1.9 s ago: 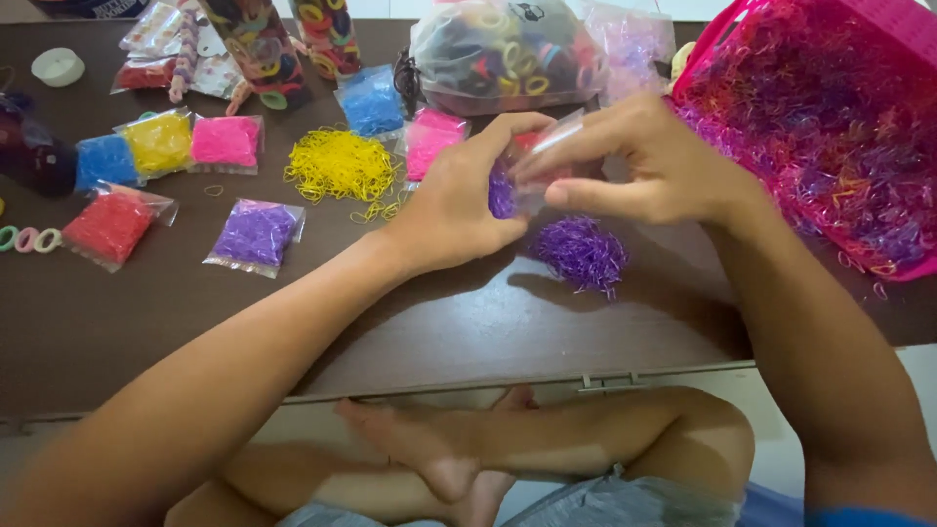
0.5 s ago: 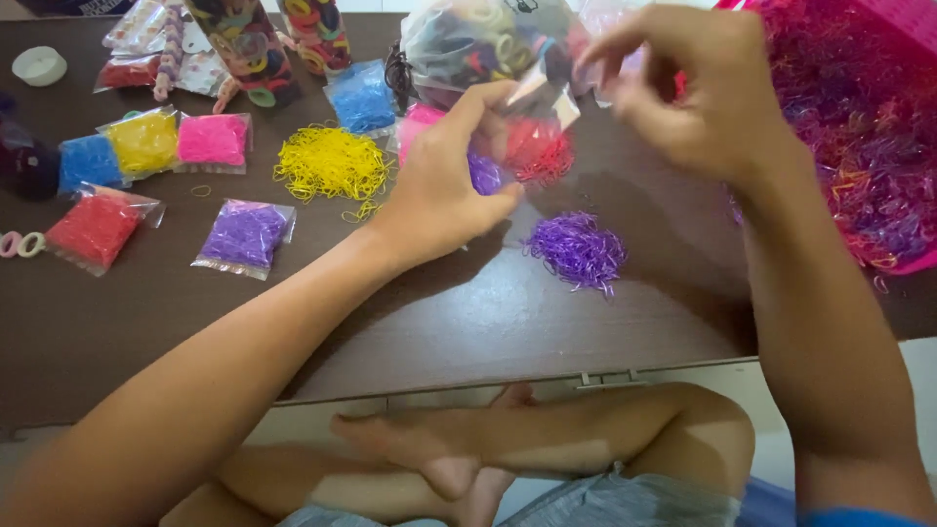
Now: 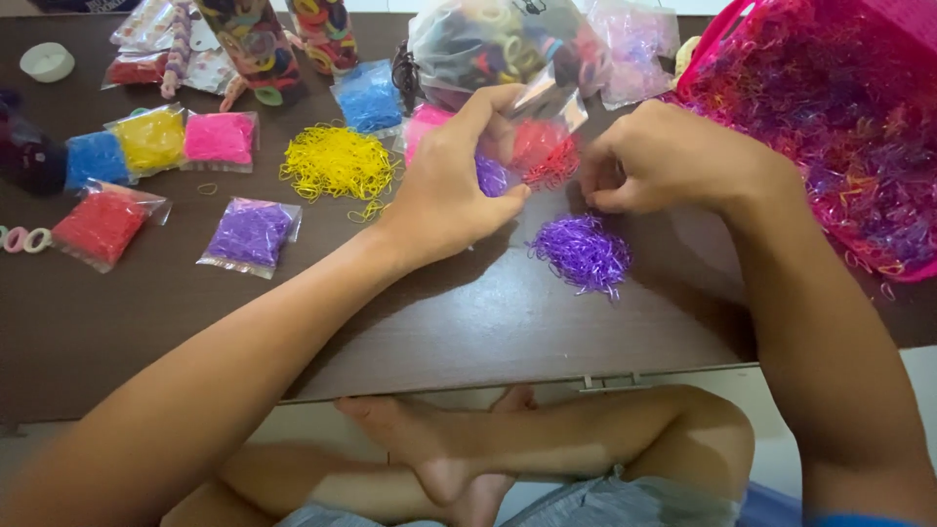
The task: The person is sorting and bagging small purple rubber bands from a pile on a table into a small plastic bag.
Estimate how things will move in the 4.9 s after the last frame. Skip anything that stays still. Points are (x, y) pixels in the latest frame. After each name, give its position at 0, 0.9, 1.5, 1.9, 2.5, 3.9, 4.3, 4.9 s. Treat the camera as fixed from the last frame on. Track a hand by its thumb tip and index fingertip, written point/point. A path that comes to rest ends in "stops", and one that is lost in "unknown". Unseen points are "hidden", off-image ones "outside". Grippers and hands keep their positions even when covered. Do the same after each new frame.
small clear plastic bag partly filled with purple rubber bands: (524, 138) (532, 154) (544, 171) (545, 187) (512, 127) (521, 176) (558, 125) (560, 106)
left hand: (515, 190)/(522, 95) (519, 208)/(535, 110) (523, 220)/(553, 124) (525, 231)/(559, 153) (523, 177)/(516, 86) (532, 212)/(548, 119) (530, 158)/(530, 87) (525, 162)/(513, 90)
right hand: (608, 202)/(596, 192) (607, 87)/(602, 77) (588, 117)/(580, 98) (561, 147)/(558, 124) (591, 201)/(558, 188) (545, 211)/(520, 189) (597, 138)/(585, 135) (610, 85)/(608, 74)

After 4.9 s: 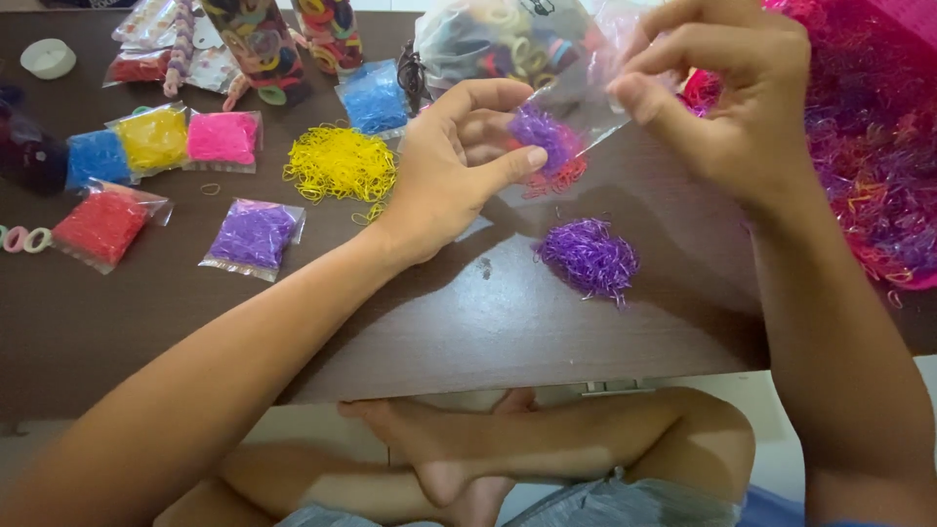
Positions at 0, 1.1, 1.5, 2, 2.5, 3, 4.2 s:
small clear plastic bag partly filled with purple rubber bands: (571, 111) (529, 159) (546, 152) (551, 155) (549, 153) (532, 165) (554, 156)
left hand: (534, 166)/(524, 94) (540, 185)/(545, 124) (547, 180)/(540, 111) (550, 205)/(549, 119) (546, 201)/(550, 119) (554, 203)/(562, 128) (549, 170)/(563, 136)
right hand: (621, 91)/(620, 80) (573, 166)/(525, 167) (592, 126)/(562, 132) (591, 168)/(562, 182) (592, 139)/(557, 149) (579, 148)/(531, 175) (608, 129)/(557, 150)

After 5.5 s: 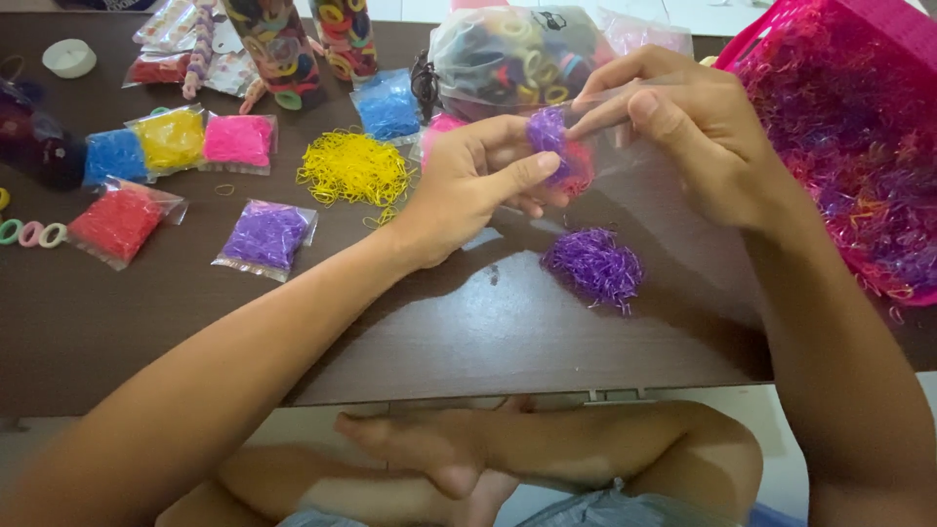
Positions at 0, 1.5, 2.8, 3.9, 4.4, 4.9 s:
small clear plastic bag partly filled with purple rubber bands: (571, 138) (570, 140) (567, 147) (567, 140) (562, 153) (563, 157)
left hand: (549, 168)/(566, 137) (546, 163)/(562, 129) (548, 170)/(561, 152) (538, 150)/(553, 118) (543, 153)/(559, 133) (542, 156)/(559, 139)
right hand: (634, 103)/(581, 133) (625, 115)/(581, 133) (602, 147)/(553, 158) (610, 124)/(561, 126) (616, 132)/(551, 125) (602, 144)/(544, 131)

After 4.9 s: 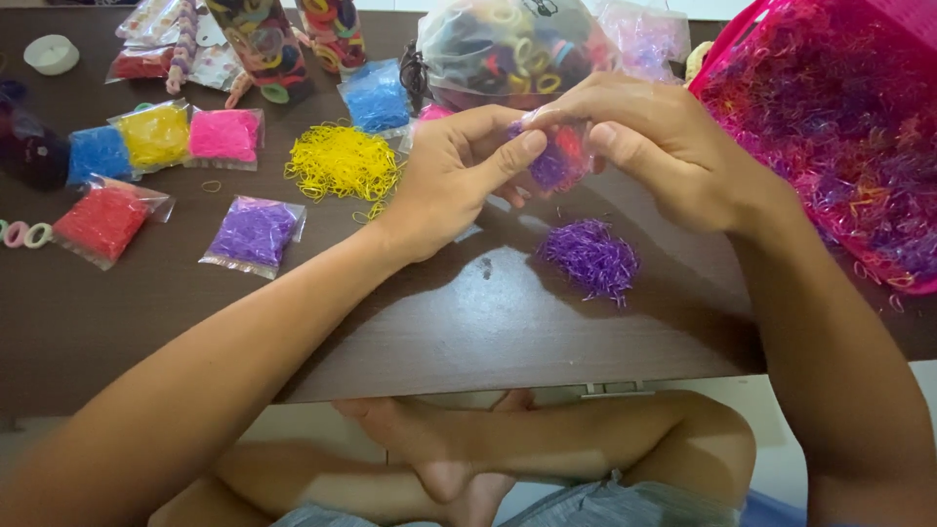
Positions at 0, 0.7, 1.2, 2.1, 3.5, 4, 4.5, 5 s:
small clear plastic bag partly filled with purple rubber bands: (559, 149) (568, 144) (549, 131) (560, 190) (532, 149) (517, 144) (502, 115) (505, 137)
left hand: (538, 148)/(555, 131) (544, 154)/(556, 133) (537, 140)/(533, 141) (552, 206)/(563, 186) (538, 174)/(548, 118) (526, 160)/(526, 113) (515, 138)/(516, 111) (518, 160)/(522, 128)
right hand: (599, 136)/(540, 123) (618, 102)/(575, 114) (594, 94)/(597, 95) (573, 146)/(567, 149) (565, 99)/(562, 120) (536, 125)/(524, 123) (526, 80)/(523, 103) (519, 126)/(517, 115)

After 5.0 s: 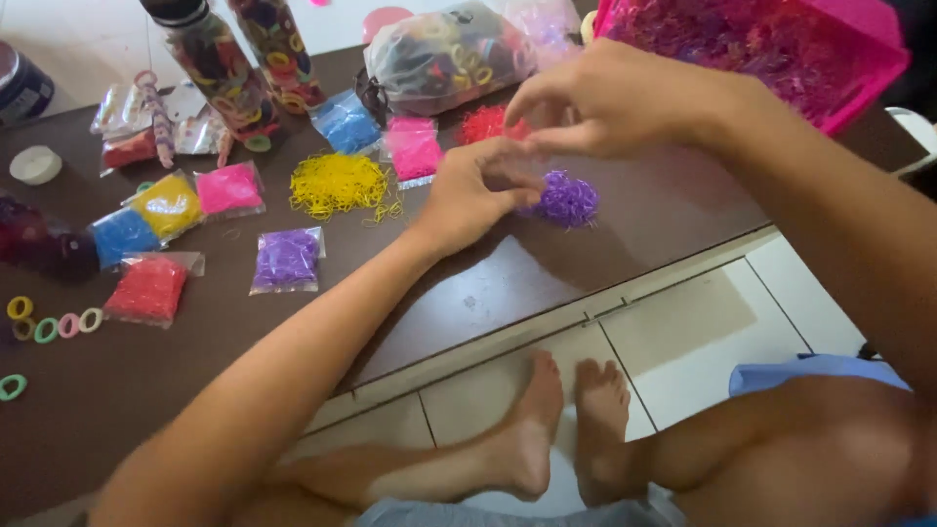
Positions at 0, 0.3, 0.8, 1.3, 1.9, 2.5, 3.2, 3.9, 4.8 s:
small clear plastic bag partly filled with purple rubber bands: (524, 170) (546, 235) (563, 303) (566, 288) (554, 258) (558, 251) (560, 249) (576, 283) (556, 292)
left hand: (537, 190)/(539, 158) (552, 251)/(559, 209) (565, 328)/(580, 271) (568, 312)/(577, 248) (549, 286)/(556, 196) (545, 299)/(563, 192) (550, 296)/(560, 186) (556, 345)/(582, 220) (525, 340)/(598, 256)
right hand: (540, 162)/(535, 148) (567, 260)/(559, 242) (615, 311)/(608, 297) (634, 301)/(605, 291) (616, 253)/(585, 229) (643, 247)/(619, 237) (636, 236)/(630, 222) (642, 252)/(631, 234) (663, 306)/(614, 275)

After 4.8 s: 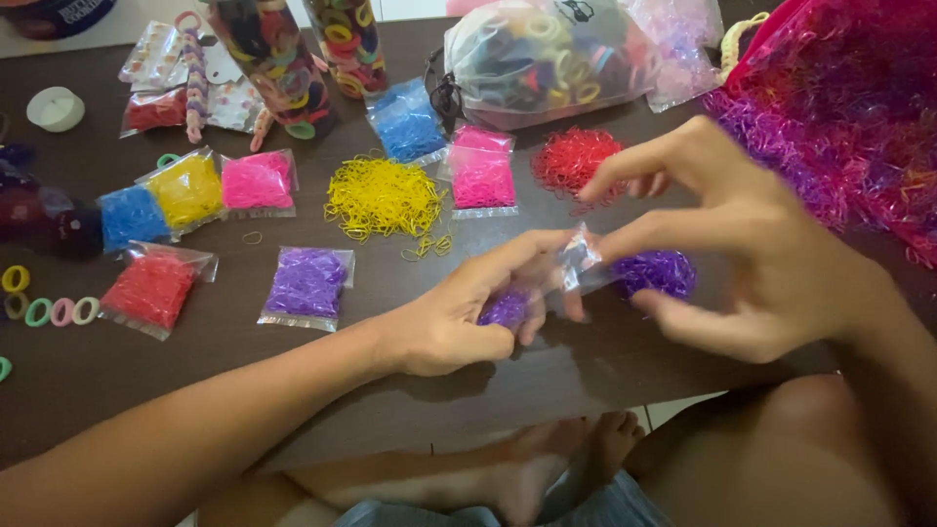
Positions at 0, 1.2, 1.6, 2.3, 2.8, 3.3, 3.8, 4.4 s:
small clear plastic bag partly filled with purple rubber bands: (539, 287) (533, 287) (520, 281) (526, 264) (539, 280) (543, 285) (537, 298) (532, 305)
left hand: (506, 342)/(586, 245) (513, 341)/(574, 248) (528, 328)/(574, 230) (528, 302)/(541, 193) (529, 320)/(557, 218) (530, 325)/(560, 218) (528, 330)/(566, 227) (536, 335)/(569, 235)
right hand: (658, 302)/(602, 270) (650, 263)/(578, 255) (687, 225)/(664, 196) (684, 214)/(685, 208) (636, 258)/(633, 242) (653, 274)/(619, 254) (597, 335)/(552, 300) (586, 313)/(533, 285)

